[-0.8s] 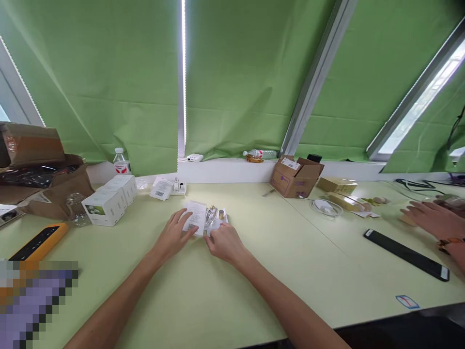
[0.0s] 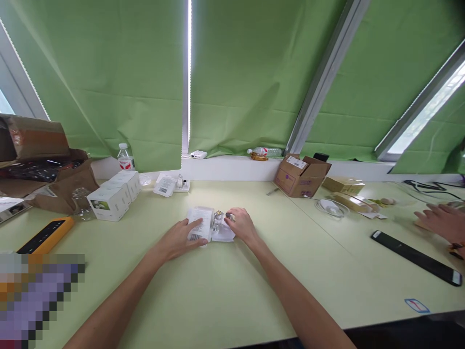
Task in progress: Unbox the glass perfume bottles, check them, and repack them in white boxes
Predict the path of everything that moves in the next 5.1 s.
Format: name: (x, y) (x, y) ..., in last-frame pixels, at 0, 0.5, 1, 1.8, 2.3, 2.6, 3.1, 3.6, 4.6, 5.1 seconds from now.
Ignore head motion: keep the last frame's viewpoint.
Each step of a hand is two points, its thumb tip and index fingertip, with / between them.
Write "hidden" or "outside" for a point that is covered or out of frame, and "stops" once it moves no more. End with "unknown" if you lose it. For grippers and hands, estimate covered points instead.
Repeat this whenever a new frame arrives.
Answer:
clear glass perfume bottle with metallic trim: (218, 220) (219, 217) (219, 215) (220, 205) stops
left hand: (205, 240)/(203, 220) (205, 244)/(203, 222) (205, 243)/(203, 222) (205, 238)/(200, 223) (199, 227)/(195, 214) (194, 218)/(194, 214) (194, 221)/(193, 211) (192, 217)/(196, 217) stops
right hand: (226, 218)/(226, 216) (226, 210)/(226, 207) (216, 229)/(218, 212) (222, 203)/(226, 197) (207, 222)/(216, 236) (205, 221)/(208, 233) (204, 217)/(202, 222) (206, 220)/(205, 226) (207, 219)/(206, 226) (209, 216)/(207, 224)

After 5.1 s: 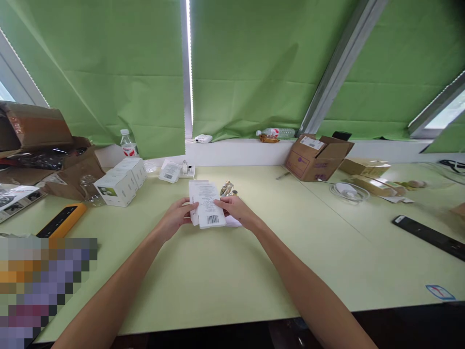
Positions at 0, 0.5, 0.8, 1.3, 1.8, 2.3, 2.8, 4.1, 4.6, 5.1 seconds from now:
left hand: (199, 203)/(200, 202) (195, 198)/(202, 200) (194, 196)/(205, 199) (198, 200)/(205, 199) (199, 201)/(204, 197) (194, 201)/(194, 194) (192, 198)/(191, 190) (201, 208)/(201, 194) stops
right hand: (214, 201)/(213, 209) (216, 199)/(212, 209) (212, 201)/(211, 213) (209, 205)/(207, 220) (207, 207)/(203, 216) (215, 197)/(208, 202) (215, 199)/(210, 201) (218, 196)/(213, 190) (212, 204)/(210, 192) (213, 205)/(210, 193)

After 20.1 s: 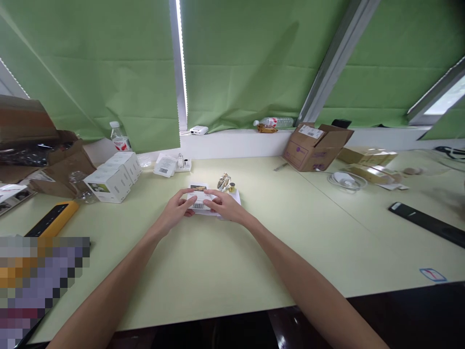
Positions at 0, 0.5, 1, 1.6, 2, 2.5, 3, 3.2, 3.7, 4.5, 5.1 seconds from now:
white perfume box with barcode: (198, 199) (199, 197) (198, 193) (197, 194) (194, 184) (166, 187) (181, 193) (181, 195) (173, 195) stops
white cardboard insert: (219, 212) (219, 212) (219, 212) (219, 212) (219, 212) (219, 212) (219, 212) (216, 203) (215, 208) (193, 194) (202, 197)
left hand: (196, 197)/(195, 193) (197, 197)/(196, 192) (195, 196)/(193, 188) (194, 195)/(193, 189) (186, 190)/(182, 184) (169, 188)/(164, 176) (183, 204)/(182, 192) (191, 205)/(189, 196) (195, 203)/(193, 195) (176, 186)/(190, 181) (190, 188)/(211, 193)
right hand: (206, 202)/(204, 193) (206, 202)/(207, 190) (207, 198)/(215, 198) (207, 199)/(214, 202) (204, 202)/(207, 205) (229, 176)/(222, 187) (238, 178)/(239, 176) (234, 187)/(241, 193) (235, 199)/(241, 203) (220, 189)/(224, 194) (213, 197)/(217, 202)

